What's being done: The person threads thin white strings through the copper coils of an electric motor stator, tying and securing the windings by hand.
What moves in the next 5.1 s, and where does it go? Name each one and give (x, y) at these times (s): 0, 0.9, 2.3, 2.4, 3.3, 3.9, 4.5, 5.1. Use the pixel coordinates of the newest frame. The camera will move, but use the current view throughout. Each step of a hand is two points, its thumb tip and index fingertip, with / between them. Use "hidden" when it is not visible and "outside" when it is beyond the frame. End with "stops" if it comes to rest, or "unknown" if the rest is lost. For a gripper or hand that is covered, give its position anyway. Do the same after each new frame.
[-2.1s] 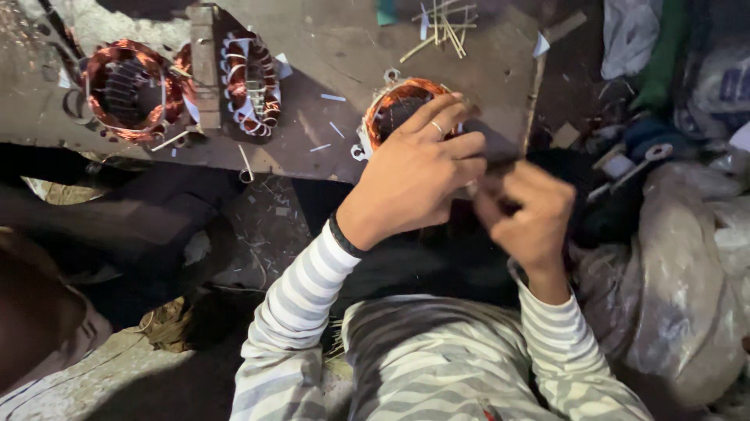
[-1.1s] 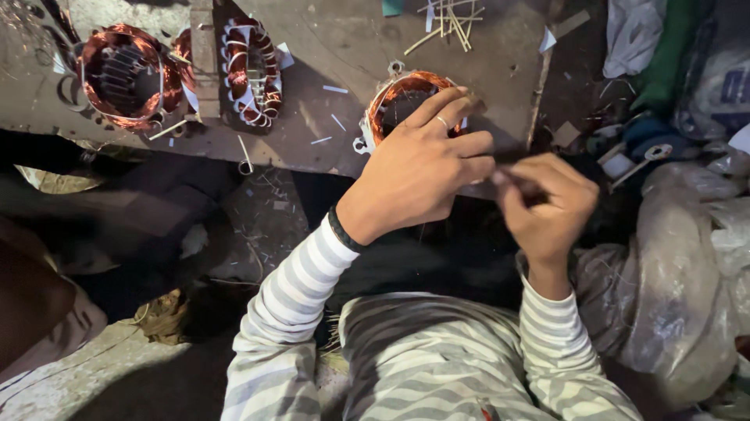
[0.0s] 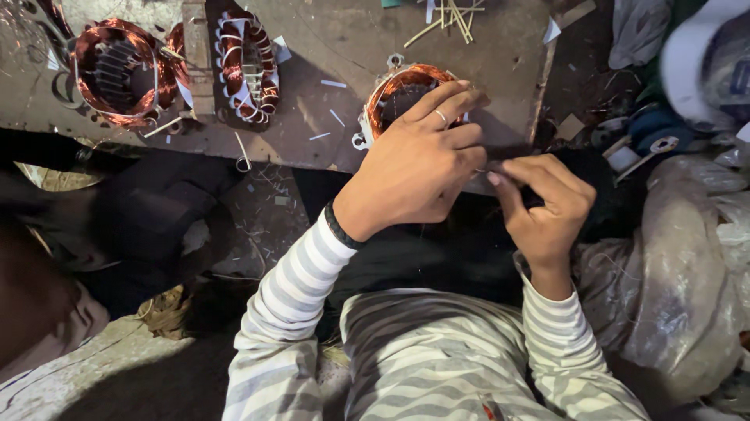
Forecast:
left hand: (459, 178)/(466, 165) (464, 187)/(463, 178) (378, 190)/(368, 152) (387, 191)/(392, 172) (419, 195)/(421, 179) (421, 181)/(425, 169) (393, 187)/(386, 166) (382, 208)/(379, 199)
right hand: (494, 173)/(507, 165) (484, 186)/(501, 188) (486, 183)/(492, 149) (465, 201)/(463, 183) (475, 181)/(474, 170) (451, 165)/(456, 160) (516, 78)/(528, 73) (461, 35)/(472, 31)

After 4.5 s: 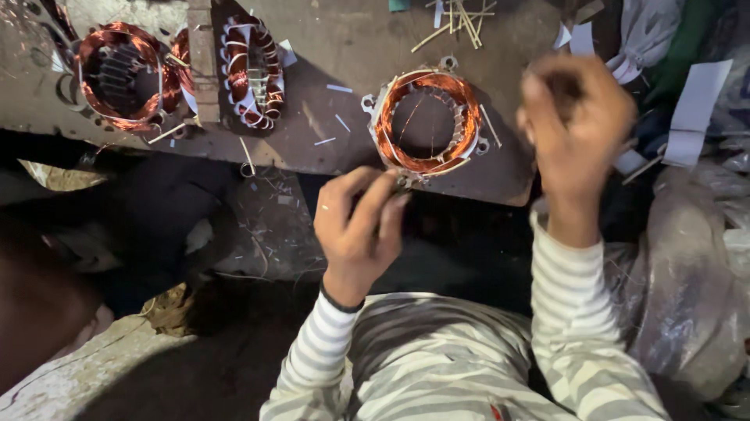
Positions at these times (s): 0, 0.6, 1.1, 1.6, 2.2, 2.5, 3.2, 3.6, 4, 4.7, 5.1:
thin cream insulating sleeve: hidden (451, 30) (498, 111) (576, 246) (545, 238) (526, 234) (504, 223) (455, 205) (437, 187) (428, 179) (425, 177)
left hand: (397, 193)/(391, 172) (386, 214)/(383, 205) (437, 217)/(441, 215) (499, 239)/(503, 228) (494, 236)/(510, 224) (511, 241)/(513, 192) (478, 216)/(472, 192) (487, 267)/(500, 263) (424, 222)/(440, 203) (425, 199)/(445, 192) (438, 197)/(432, 186)
right hand: (522, 85)/(534, 81) (467, 41)/(478, 38) (570, 95)/(564, 91) (562, 235)/(573, 229) (532, 223)/(544, 230) (521, 218)/(527, 225) (494, 209)/(496, 212) (456, 221)/(458, 202) (446, 222)/(457, 202) (459, 179)/(462, 170) (488, 178)/(488, 174)

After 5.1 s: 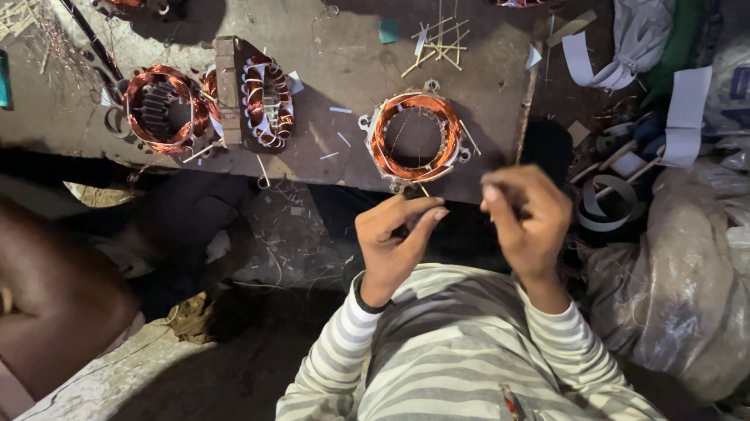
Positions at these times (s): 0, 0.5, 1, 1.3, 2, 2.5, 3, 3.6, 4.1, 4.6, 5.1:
copper-wound motor stator: (415, 137) (423, 140) (424, 143) stops
thin cream insulating sleeve: (425, 193) (375, 175) stops
thin cream insulating sleeve: (470, 137) (470, 137) (470, 137) (470, 137) (455, 197) (456, 185) (453, 187) (456, 186) (458, 186) (462, 195) (458, 208)
left hand: (440, 211)/(433, 201) (446, 239)/(388, 194) (390, 232)/(348, 203) (435, 253)/(400, 206) (454, 240)/(473, 209) (472, 211)/(477, 199) (475, 221)/(472, 206) (472, 216)/(481, 210) (466, 218)/(478, 202) (482, 218)/(460, 203) (440, 207)/(438, 182)
right hand: (488, 192)/(487, 189) (466, 192)/(477, 158) (463, 282)/(459, 258) (499, 182)/(499, 152) (487, 231)/(487, 223) (500, 193)/(502, 180) (523, 173)/(518, 180) (483, 200)/(482, 194) (482, 203)/(480, 193) (506, 173)/(503, 164) (449, 175)/(487, 114)

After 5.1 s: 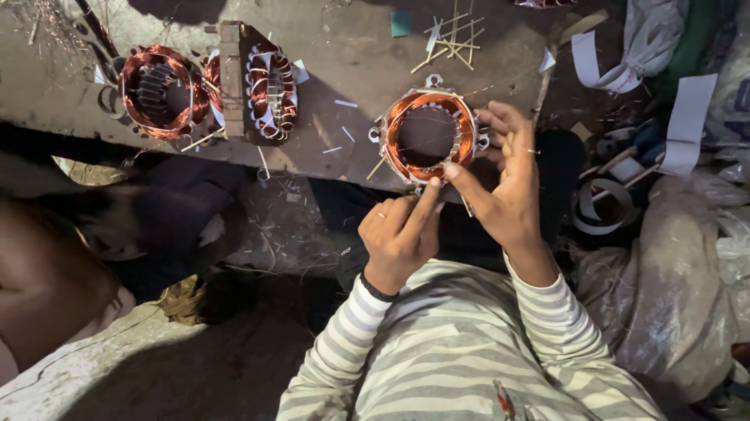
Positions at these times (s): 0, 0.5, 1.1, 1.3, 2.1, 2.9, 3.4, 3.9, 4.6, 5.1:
thin cream insulating sleeve: hidden hidden hidden hidden hidden hidden hidden hidden (445, 49) (501, 125)
left hand: (437, 201)/(437, 176) (431, 212)/(419, 185) (423, 200)/(414, 180) (418, 199)/(414, 180) (432, 249)/(364, 185) (357, 194)/(363, 130) (403, 221)/(330, 173) (479, 196)/(460, 129) (237, 379)/(258, 323) (440, 173)/(425, 152)
right hand: (448, 169)/(490, 106) (475, 161)/(485, 113) (435, 171)/(473, 114) (438, 170)/(476, 113) (477, 184)/(479, 150) (464, 197)/(485, 156) (414, 212)/(495, 132) (469, 182)/(475, 183) (448, 64)/(460, 53) (528, 105)/(530, 101)

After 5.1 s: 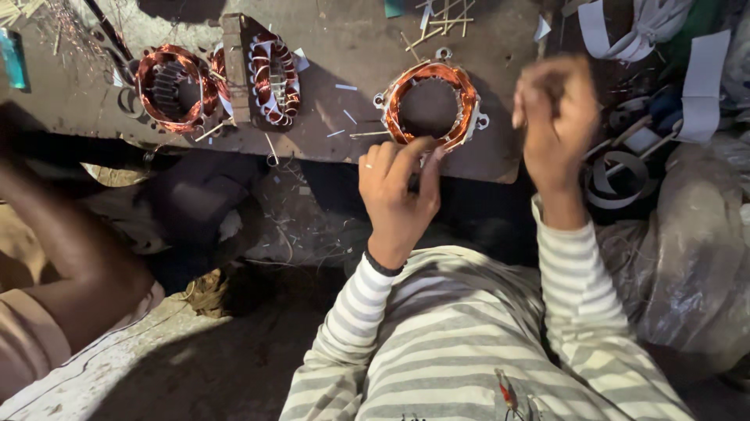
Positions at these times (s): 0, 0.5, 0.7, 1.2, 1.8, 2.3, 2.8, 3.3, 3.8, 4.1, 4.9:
thin cream insulating sleeve: (503, 105) (581, 199) (591, 208) (582, 215) (571, 209) (547, 198) (474, 198) (444, 171) (444, 171) (444, 171) (478, 155)
left hand: (444, 156)/(427, 136) (501, 192)/(500, 175) (504, 198)/(515, 182) (523, 209)/(530, 196) (517, 205)/(527, 195) (497, 193)/(490, 175) (510, 232)/(516, 219) (444, 319)/(432, 319) (459, 226)/(473, 203) (438, 229)/(429, 206) (495, 196)/(509, 167)
right hand: (529, 82)/(531, 78) (573, 192)/(573, 191) (581, 196)/(589, 194) (576, 201)/(587, 199) (563, 199)/(571, 201) (537, 185)/(547, 189) (492, 202)/(495, 186) (457, 150)/(468, 133) (499, 224)/(487, 222) (487, 131)/(499, 120) (563, 148)/(559, 143)

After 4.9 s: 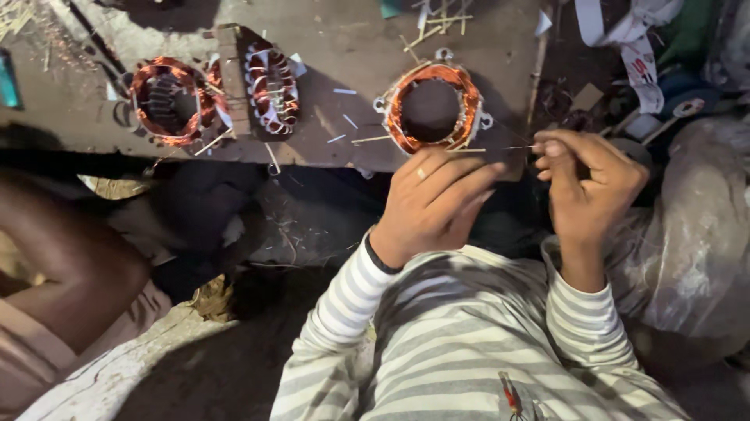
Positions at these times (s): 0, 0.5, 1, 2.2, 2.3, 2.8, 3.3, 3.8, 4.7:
left hand: (487, 193)/(498, 164) (485, 157)/(498, 136) (482, 168)/(494, 157) (471, 170)/(490, 153) (471, 172)/(482, 153) (475, 167)/(488, 155) (475, 175)/(494, 156) (482, 170)/(499, 157) (490, 173)/(506, 160)
right hand: (558, 134)/(553, 128) (550, 145)/(537, 149) (538, 156)/(535, 148) (502, 165)/(512, 163) (500, 173)/(511, 169) (508, 165)/(514, 167) (508, 164)/(512, 155) (514, 170)/(521, 166) (514, 171)/(521, 165)

